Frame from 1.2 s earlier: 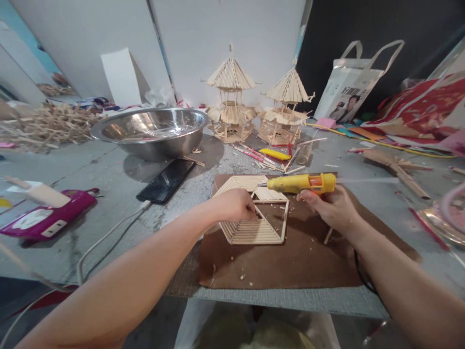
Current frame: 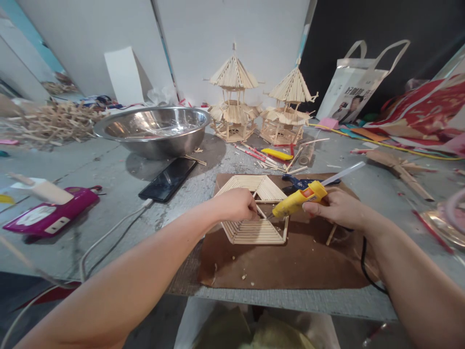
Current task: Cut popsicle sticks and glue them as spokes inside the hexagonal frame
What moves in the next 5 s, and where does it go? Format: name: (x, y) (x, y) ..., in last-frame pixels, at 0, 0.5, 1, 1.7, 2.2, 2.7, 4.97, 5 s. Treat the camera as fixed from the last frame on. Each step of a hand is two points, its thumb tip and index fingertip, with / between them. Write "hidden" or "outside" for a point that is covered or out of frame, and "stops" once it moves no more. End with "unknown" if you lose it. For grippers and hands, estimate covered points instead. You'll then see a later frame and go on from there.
yellow hot glue gun: (302, 199) (302, 198) (301, 199) (300, 199) (300, 199) (302, 199) (321, 155) (322, 155)
left hand: (257, 220)/(254, 220) (257, 220)/(253, 221) (254, 218)/(250, 220) (254, 220)/(251, 220) (255, 220)/(250, 220) (258, 219)/(250, 220) (255, 195)/(246, 202) (255, 195)/(246, 202)
right hand: (302, 206)/(304, 211) (302, 206)/(306, 213) (301, 206)/(301, 211) (300, 206)/(302, 211) (300, 206)/(301, 210) (300, 206)/(298, 208) (322, 161)/(328, 166) (323, 160)/(329, 165)

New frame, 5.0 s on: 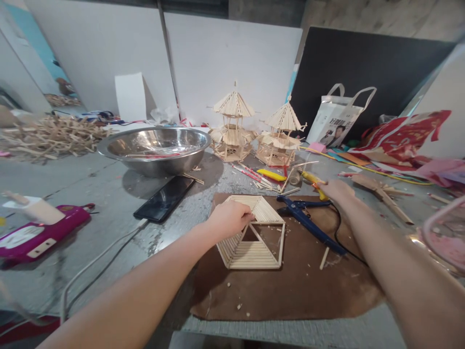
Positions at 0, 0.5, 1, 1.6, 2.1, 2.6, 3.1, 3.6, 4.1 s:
long wooden stick: hidden hidden hidden hidden hidden hidden (296, 185) (282, 186) (289, 214)
left hand: (253, 216)/(244, 223) (252, 215)/(244, 221) (253, 214)/(244, 219) (249, 211)/(243, 216) (249, 211)/(242, 216) (249, 211)/(242, 217) (249, 204)/(250, 202) (248, 192)/(242, 192) (260, 214)/(255, 221)
right hand: (316, 183)/(321, 187) (287, 186)/(285, 186) (274, 189)/(272, 187) (281, 183)/(280, 184) (285, 186)/(280, 188) (279, 181)/(277, 182) (324, 179)/(327, 178) (326, 187)/(327, 186) (314, 197)/(312, 195)

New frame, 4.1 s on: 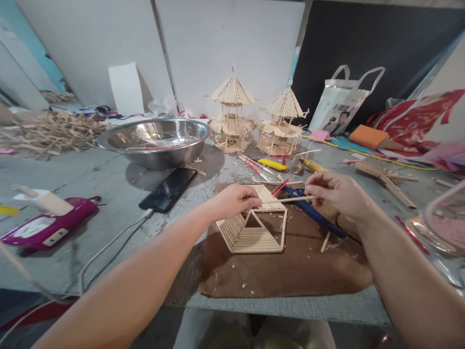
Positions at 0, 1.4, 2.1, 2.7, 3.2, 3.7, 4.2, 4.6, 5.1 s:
long wooden stick: (289, 200) (274, 224) (274, 226) (273, 225) (291, 225) (292, 225) (293, 225) (294, 223) (298, 216)
left hand: (260, 201)/(256, 208) (260, 224)/(260, 225) (259, 227)/(259, 227) (258, 226)/(258, 227) (256, 225)/(258, 228) (256, 225)/(257, 228) (256, 225)/(258, 228) (262, 223)/(258, 227) (264, 213)/(260, 217)
right hand: (314, 183)/(312, 181) (282, 224)/(284, 229) (281, 226)/(282, 229) (281, 224)/(279, 227) (268, 225)/(266, 229) (267, 226)/(266, 230) (267, 225)/(268, 230) (268, 223)/(269, 227) (271, 214)/(272, 216)

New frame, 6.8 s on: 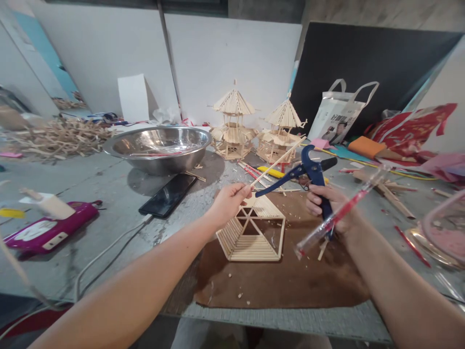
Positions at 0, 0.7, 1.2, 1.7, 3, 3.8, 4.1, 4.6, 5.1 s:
blue cutting pliers: (312, 173) (325, 174) (284, 197) (275, 204) (274, 205) (274, 205) (274, 204) (285, 184) (270, 186)
long wooden stick: (276, 164) (294, 169) (291, 157) (305, 173) (302, 172) (298, 170) (295, 171) (288, 166) (272, 166)
left hand: (251, 188)/(254, 194) (261, 195)/(261, 206) (255, 190)/(253, 203) (261, 200)/(258, 212) (264, 202)/(258, 216) (264, 201)/(259, 216) (264, 201)/(259, 217) (253, 193)/(253, 194) (249, 191)/(245, 191)
right hand: (310, 188)/(317, 197) (310, 195)/(290, 189) (287, 213)/(285, 190) (283, 222)/(276, 199) (286, 224)/(276, 204) (283, 222)/(280, 210) (282, 222)/(279, 210) (288, 200)/(288, 199) (269, 196)/(276, 200)

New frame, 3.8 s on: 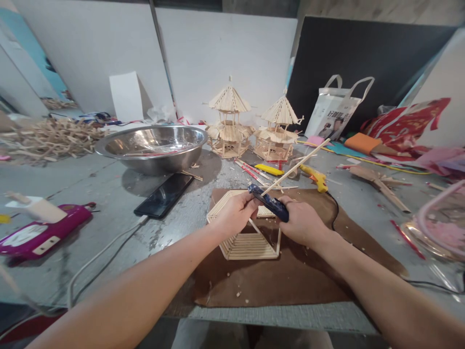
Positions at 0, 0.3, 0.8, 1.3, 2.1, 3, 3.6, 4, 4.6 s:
blue cutting pliers: (271, 203) (271, 202) (281, 182) (265, 184) (249, 183) (284, 192) (288, 195) stops
long wooden stick: (294, 168) (291, 168) (284, 164) (269, 164) (253, 163) (230, 172) stops
short cut wooden stick piece: hidden hidden hidden hidden hidden (248, 188) (263, 204) (263, 213) (258, 218)
left hand: (261, 199)/(256, 215) (261, 199)/(256, 215) (249, 191)/(250, 192) (245, 190)/(242, 190) (236, 185)/(233, 195) (243, 193)/(237, 204) (259, 209)/(254, 215) (261, 214)/(256, 215) (255, 231)/(251, 232)
right hand: (281, 220)/(277, 208) (279, 220)/(276, 208) (285, 198)/(285, 197) (266, 195)/(273, 198) (253, 196)/(261, 199) (280, 197)/(295, 196) (271, 205)/(267, 201) (269, 213)/(267, 215) (267, 218)/(267, 219)

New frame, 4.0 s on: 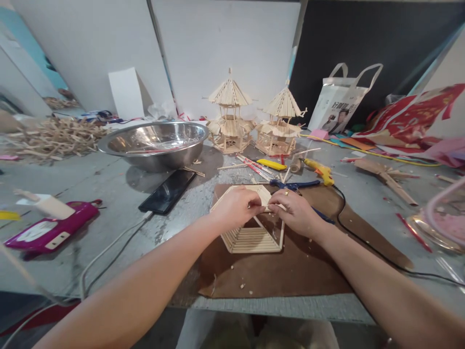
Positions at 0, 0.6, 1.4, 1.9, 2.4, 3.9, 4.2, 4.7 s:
yellow hot glue gun: (321, 172) (321, 172) (321, 172) (321, 172) (321, 172) (331, 155) (334, 159) (309, 178)
short cut wooden stick piece: (265, 207) (261, 212) (260, 212) (260, 212) (260, 211) (254, 198) (255, 197) (245, 183)
left hand: (263, 209)/(258, 209) (257, 225)/(254, 226) (256, 226)/(252, 228) (256, 226)/(253, 228) (256, 226)/(254, 228) (256, 199)/(254, 205) (260, 201)/(257, 205) (251, 185)/(244, 190)
right hand: (271, 207)/(269, 209) (269, 212)/(269, 214) (269, 214)/(269, 216) (269, 214)/(270, 216) (269, 214)/(270, 216) (332, 163)/(331, 167) (337, 157)/(327, 164) (295, 195)/(296, 192)

